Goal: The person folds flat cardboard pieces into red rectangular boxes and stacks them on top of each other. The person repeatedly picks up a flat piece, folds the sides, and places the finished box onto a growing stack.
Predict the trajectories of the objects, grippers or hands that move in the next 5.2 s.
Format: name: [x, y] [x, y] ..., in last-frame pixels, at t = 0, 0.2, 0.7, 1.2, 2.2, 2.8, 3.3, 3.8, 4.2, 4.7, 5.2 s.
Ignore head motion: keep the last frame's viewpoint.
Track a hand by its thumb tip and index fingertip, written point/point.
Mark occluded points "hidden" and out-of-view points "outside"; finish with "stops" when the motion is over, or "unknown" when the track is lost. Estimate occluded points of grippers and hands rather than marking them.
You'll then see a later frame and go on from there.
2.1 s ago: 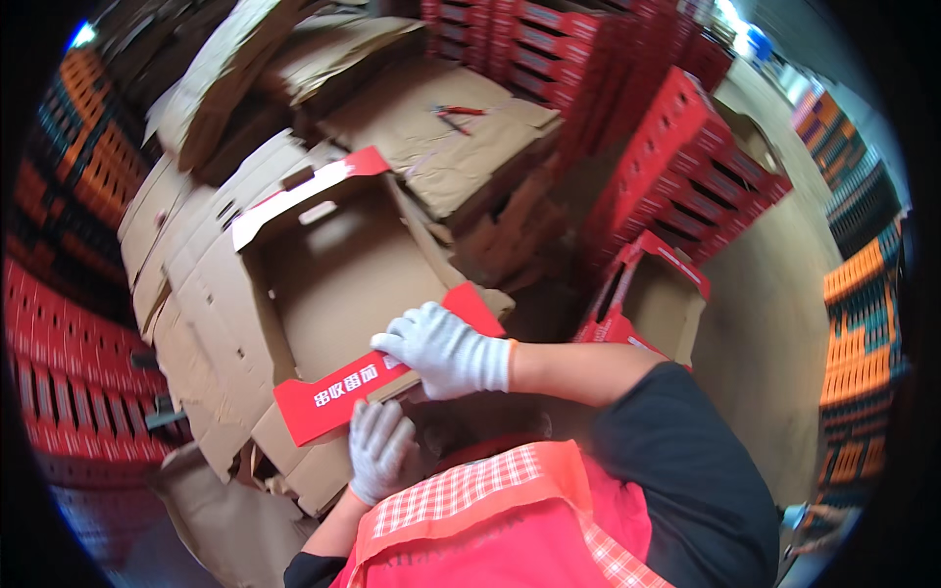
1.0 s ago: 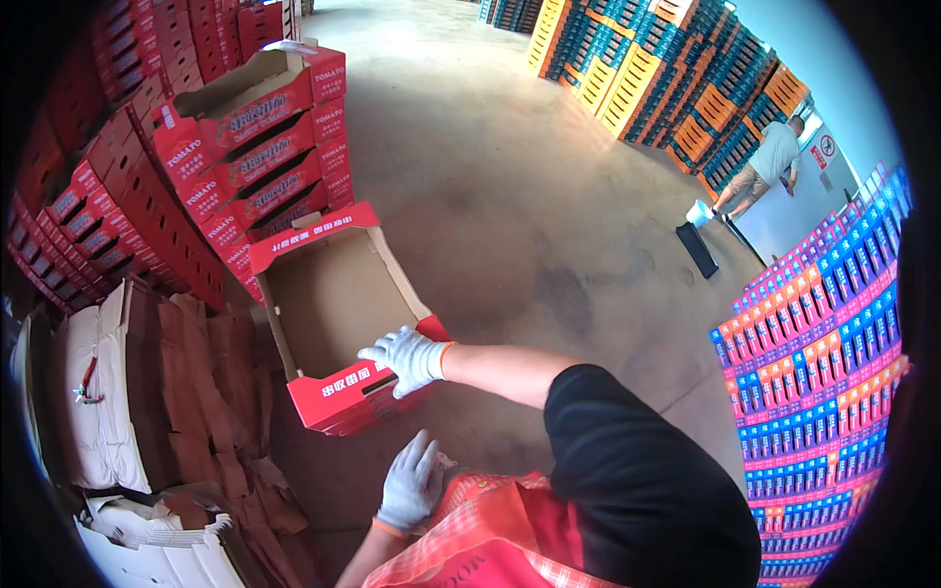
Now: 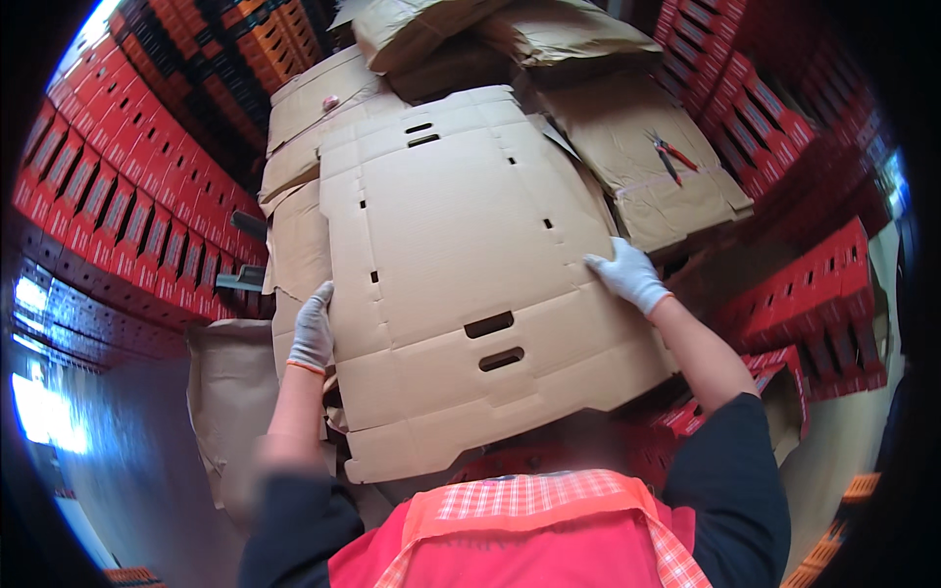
red cardboard tomato box: [463, 265] [475, 268] [478, 263] [474, 238] [504, 186] [441, 216] [470, 192] [454, 214] [446, 186] [523, 160] [541, 152]
left hand: [329, 287]/[346, 282] [335, 299]/[343, 290] [364, 317]/[357, 283] [427, 312]/[405, 311] [434, 336]/[440, 313] [604, 296]/[528, 148] [609, 245]/[548, 156] [639, 228]/[552, 103] [469, 479]/[418, 348] [666, 330]/[673, 213] [703, 332]/[553, 188]
right hand: [586, 258]/[610, 249] [612, 248]/[604, 256] [626, 225]/[606, 203] [601, 257]/[598, 246] [658, 183]/[617, 112] [541, 154]/[550, 119] [661, 112]/[665, 120] [532, 127]/[536, 116] [604, 114]/[582, 48] [640, 179]/[622, 173] [615, 227]/[618, 200]

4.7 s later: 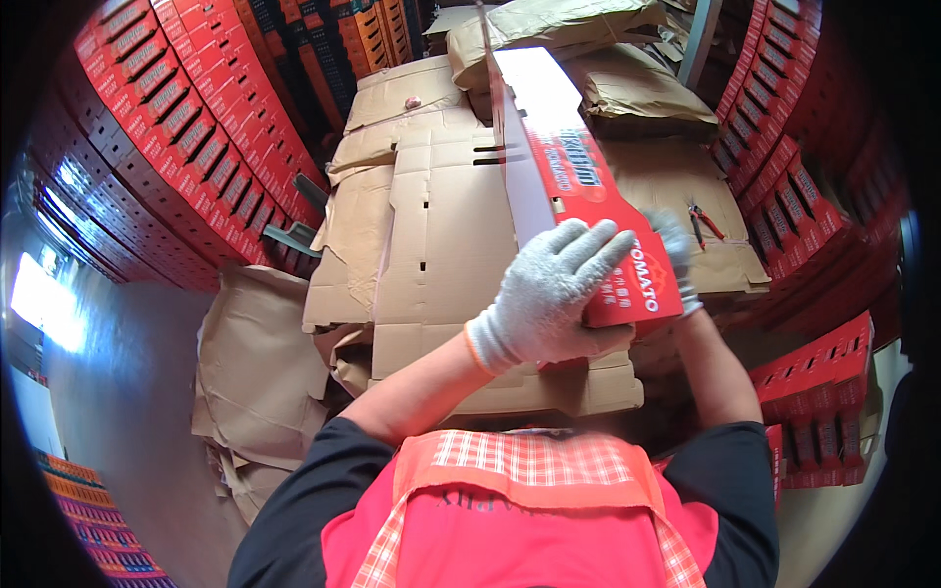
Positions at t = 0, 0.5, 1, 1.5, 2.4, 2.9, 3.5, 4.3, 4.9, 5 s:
red cardboard tomato box: [566, 198] [552, 187] [541, 185] [498, 253] [518, 312] [525, 265] [464, 274] [459, 262] [501, 209] [493, 230]
left hand: [621, 325]/[628, 233] [653, 337]/[562, 210] [612, 327]/[547, 223] [399, 313]/[404, 277] [416, 463]/[459, 435] [430, 312]/[417, 294] [554, 394]/[550, 341] [606, 302]/[554, 211] [357, 361]/[368, 303] [371, 377]/[359, 286]
right hand: [644, 226]/[631, 219] [597, 243]/[604, 227] [531, 100]/[535, 106] [592, 238]/[592, 239] [623, 443]/[594, 419] [608, 290]/[608, 271] [524, 170]/[527, 144] [565, 183]/[574, 191] [613, 180]/[602, 161] [593, 242]/[584, 240]

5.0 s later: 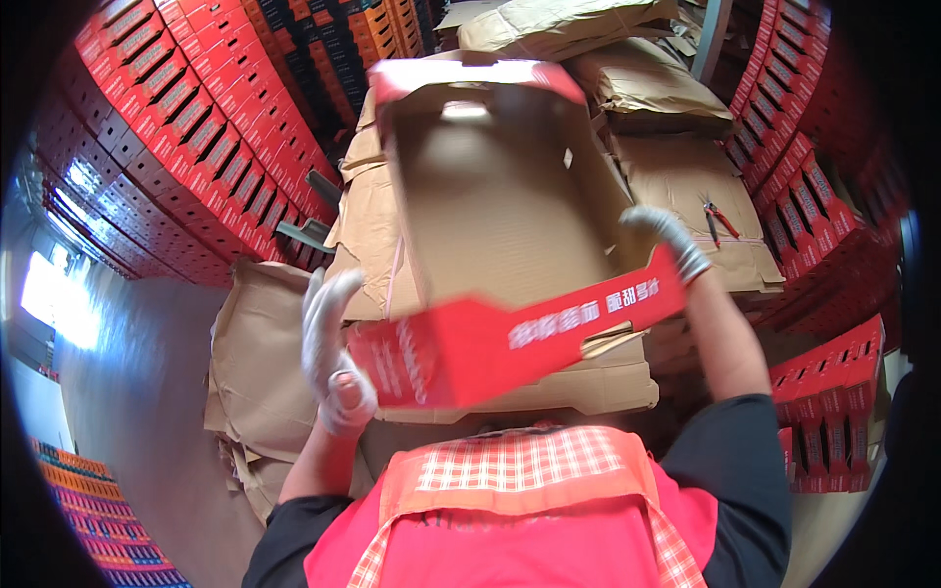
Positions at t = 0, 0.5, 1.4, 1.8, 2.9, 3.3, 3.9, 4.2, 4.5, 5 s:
red cardboard tomato box: hidden hidden hidden [723, 547] [723, 547] [723, 547] [681, 514] [681, 525] [677, 527] [671, 536]
red cardboard tomato box: [507, 228] [605, 197] [502, 198] [475, 253] [768, 504] [758, 502] [739, 491] [739, 502] [738, 502] [731, 512]
stack of red boxes: hidden hidden hidden [687, 542] [687, 542] [687, 542] [648, 506] [650, 516] [650, 521] [643, 520]
left hand: [383, 379]/[372, 287] [671, 328]/[660, 216] [487, 344]/[472, 293] [412, 378]/[370, 335] [634, 561]/[654, 555] [617, 536]/[642, 528] [663, 447]/[657, 453] [661, 457]/[655, 461] [663, 452]/[657, 454] [661, 457]/[651, 459]
right hand: [608, 240]/[599, 238] [690, 200]/[689, 173] [475, 246]/[464, 227] [480, 346]/[484, 294] [711, 538]/[743, 525] [737, 562]/[758, 556] [653, 541]/[669, 534] [662, 543]/[671, 534] [675, 562]/[676, 546] [638, 549]/[644, 548]

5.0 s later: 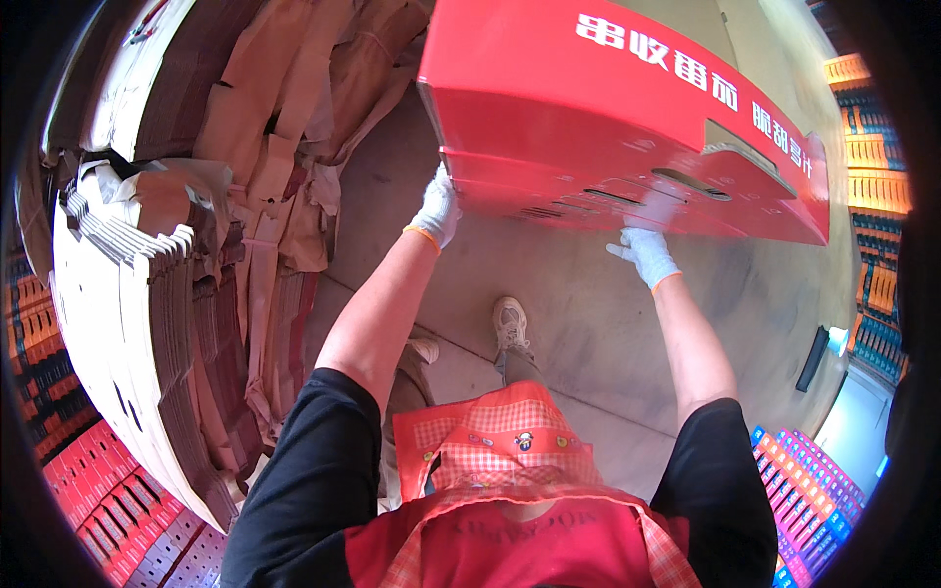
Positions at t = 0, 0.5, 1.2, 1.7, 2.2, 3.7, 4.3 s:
red cardboard tomato box: [617, 191] [589, 181] [589, 181] [589, 181] hidden hidden hidden
red cardboard tomato box: [640, 66] outside outside outside outside hidden hidden
red cardboard tomato box: [125, 338] [125, 338] [125, 338] [118, 347] [117, 345] [93, 390] [49, 370]
stack of red boxes: [566, 210] [474, 193] [474, 193] [474, 193] hidden hidden hidden
left hand: [449, 152]/[462, 160] [437, 290]/[441, 280] [378, 446]/[360, 407] [154, 432]/[159, 440] [145, 446]/[146, 436] [175, 505]/[181, 476] [132, 446]/[133, 428]
right hand: [620, 231]/[624, 220] [662, 358]/[651, 327] outside [97, 242]/[105, 202] [104, 212]/[129, 190] [117, 369]/[127, 357] unknown

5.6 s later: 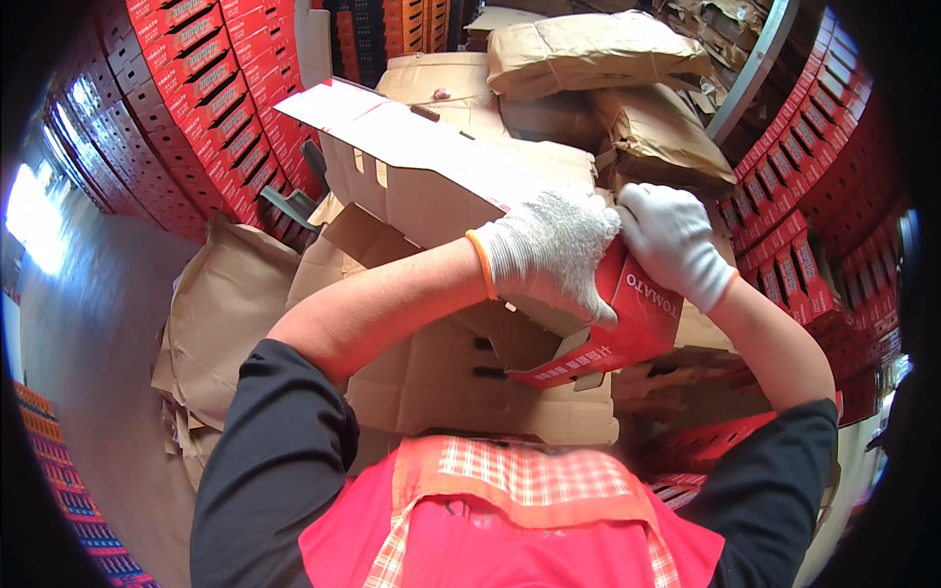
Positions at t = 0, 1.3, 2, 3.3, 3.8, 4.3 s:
red cardboard tomato box: [485, 235] [582, 210] [546, 194] [521, 291] [518, 294] [580, 234]
left hand: [600, 318]/[587, 236] [639, 345]/[633, 230] [613, 345]/[565, 239] [444, 348]/[428, 331] [409, 311]/[415, 288] [491, 354]/[508, 346]
right hand: [615, 208]/[627, 219] [670, 237]/[670, 203] [523, 177]/[512, 147] [586, 351]/[601, 333] [580, 370]/[601, 322] [674, 271]/[665, 204]

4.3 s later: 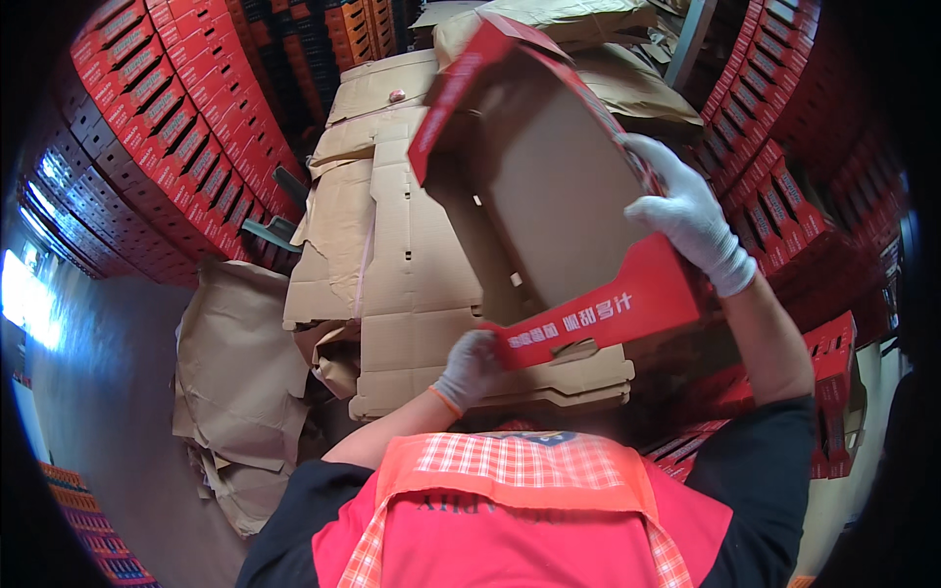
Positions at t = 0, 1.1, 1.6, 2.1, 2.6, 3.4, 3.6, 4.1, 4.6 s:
red cardboard tomato box: [544, 198] [438, 259] [457, 232] [559, 209] [565, 200] [549, 196] [482, 204] [532, 268] [785, 489]
left hand: [485, 333]/[501, 323] [584, 302]/[530, 214] [428, 276]/[440, 232] [579, 345]/[593, 248] [648, 336]/[568, 218] [611, 323]/[563, 223] [456, 308]/[437, 247] [387, 371]/[386, 342] [657, 553]/[686, 548]
right hand: [641, 212]/[619, 149] [538, 169]/[548, 175] [522, 181]/[505, 130] [580, 232]/[575, 236] [602, 247]/[613, 237] [520, 210]/[489, 177] [512, 238]/[501, 175] [510, 362]/[524, 315] [719, 545]/[764, 524]

